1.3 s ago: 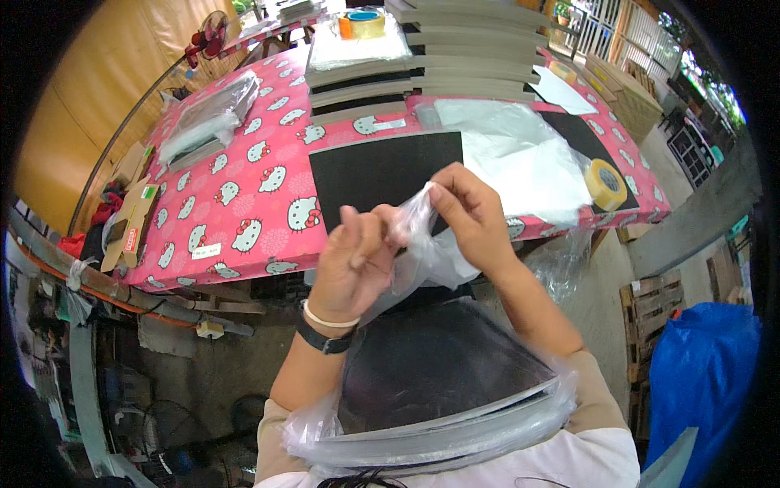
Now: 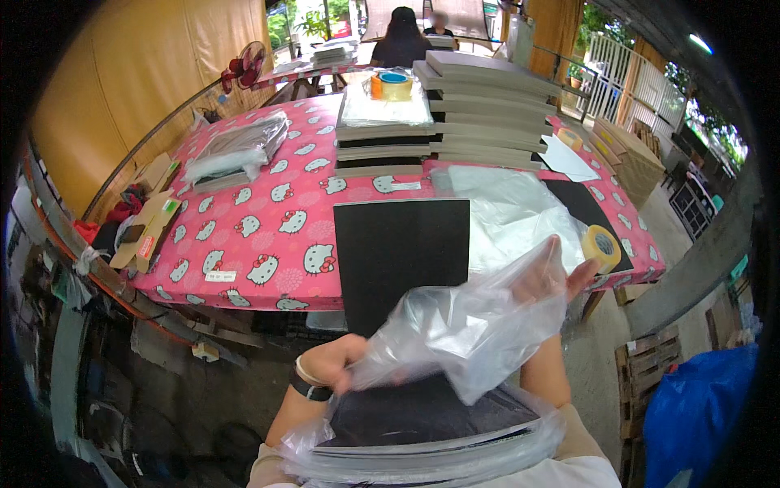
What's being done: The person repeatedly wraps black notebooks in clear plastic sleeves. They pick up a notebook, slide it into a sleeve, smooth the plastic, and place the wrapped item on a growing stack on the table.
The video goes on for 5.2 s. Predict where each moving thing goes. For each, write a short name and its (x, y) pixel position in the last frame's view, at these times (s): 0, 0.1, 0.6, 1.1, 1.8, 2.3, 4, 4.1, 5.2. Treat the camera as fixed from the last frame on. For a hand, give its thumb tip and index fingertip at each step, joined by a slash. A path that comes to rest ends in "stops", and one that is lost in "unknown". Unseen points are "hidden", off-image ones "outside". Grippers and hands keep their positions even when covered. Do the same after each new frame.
black notebook with white back: (401, 262) (401, 262) (401, 262) (402, 279) (405, 306) (398, 372) (425, 411) stops
clear plastic sleeve: (463, 323) (421, 324) (369, 316) (400, 226) (403, 280) (398, 372) (425, 411) stops
clear plastic sleeve: hidden hidden hidden hidden hidden hidden (392, 285) (387, 285) (417, 310)
left hand: (349, 345)/(370, 343) (275, 324)/(305, 319) (258, 305)/(285, 291) (337, 226)/(337, 199) (323, 279)/(328, 280) (338, 364)/(339, 366) (357, 248)/(365, 254) (348, 247)/(358, 253) (412, 253)/(406, 267)
right hand: (592, 271)/(540, 244) (572, 290)/(503, 262) (500, 317)/(467, 306) (474, 217)/(468, 191) (492, 262)/(482, 259) (470, 341)/(468, 340) (457, 258)/(453, 251) (464, 248)/(458, 240) (432, 266)/(437, 268)

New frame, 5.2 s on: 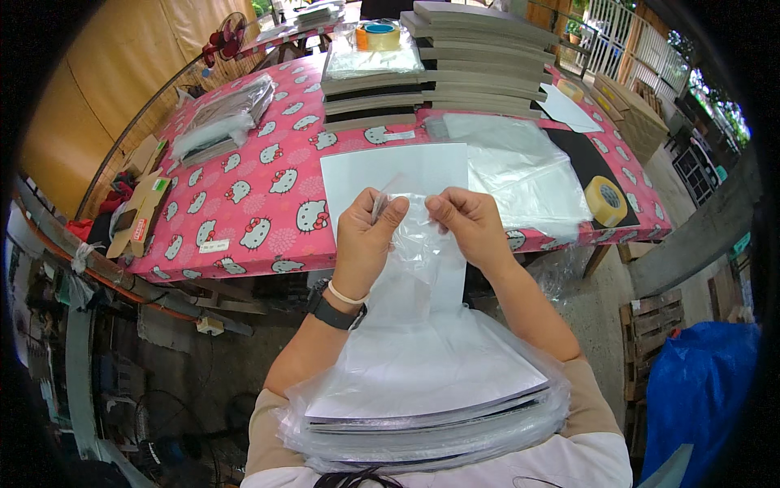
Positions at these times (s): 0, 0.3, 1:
clear plastic sleeve: (412, 262) (408, 263) (413, 280)
left hand: (402, 199)/(397, 216) (421, 208)/(419, 205) (421, 231)/(428, 224)
right hand: (425, 213)/(431, 216) (434, 209)/(435, 224) (427, 229)/(416, 209)

